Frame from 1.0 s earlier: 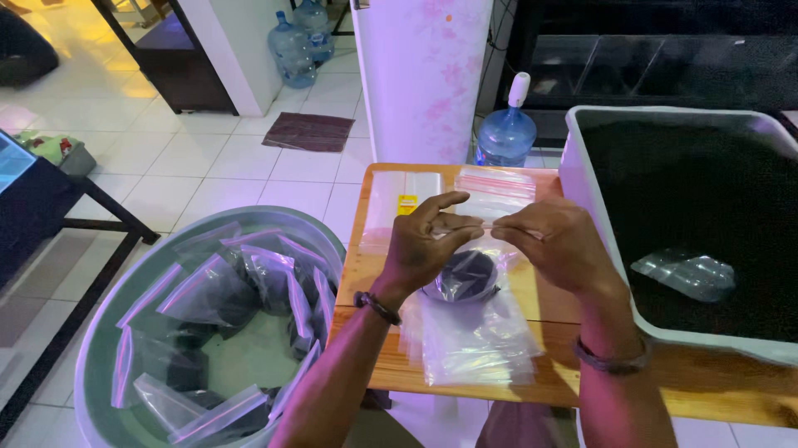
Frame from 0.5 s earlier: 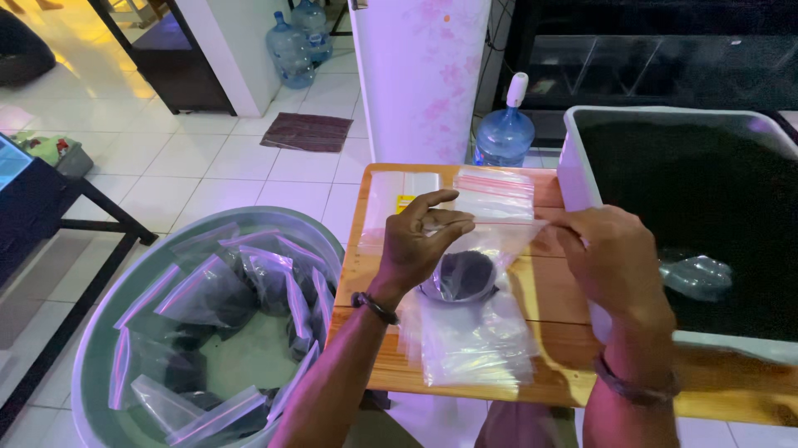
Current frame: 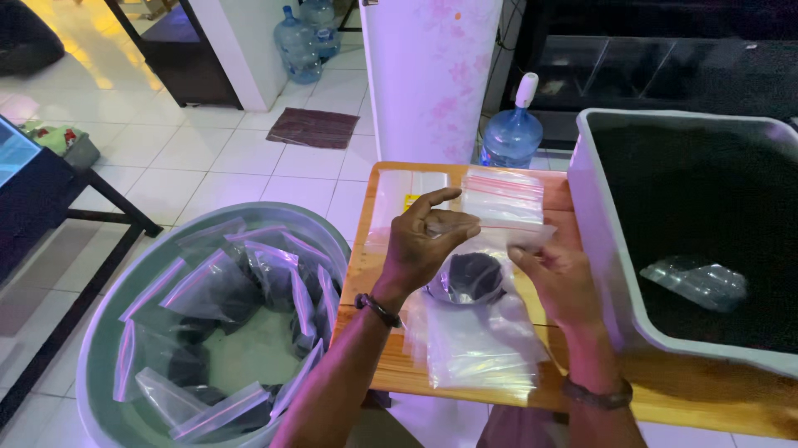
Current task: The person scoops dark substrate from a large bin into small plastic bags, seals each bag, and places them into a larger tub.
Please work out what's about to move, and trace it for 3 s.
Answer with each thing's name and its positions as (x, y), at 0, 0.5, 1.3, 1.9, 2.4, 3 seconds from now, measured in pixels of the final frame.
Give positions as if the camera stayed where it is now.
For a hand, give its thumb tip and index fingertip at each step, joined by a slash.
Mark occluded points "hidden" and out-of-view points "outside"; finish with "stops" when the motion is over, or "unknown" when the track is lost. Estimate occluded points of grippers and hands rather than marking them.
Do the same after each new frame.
clear zip bag of dark substrate: (476, 265) (469, 263) (254, 305) (241, 349) (261, 374) (280, 362)
left hand: (479, 232)/(462, 193) (442, 247)/(444, 246) (211, 314)/(211, 309) (214, 362)/(208, 372) (229, 400)/(226, 402) (262, 349)/(264, 360)
right hand: (512, 256)/(510, 253) (517, 243)/(517, 242) (287, 270)/(286, 267) (266, 332)/(267, 331) (290, 354)/(298, 361) (311, 357)/(318, 357)

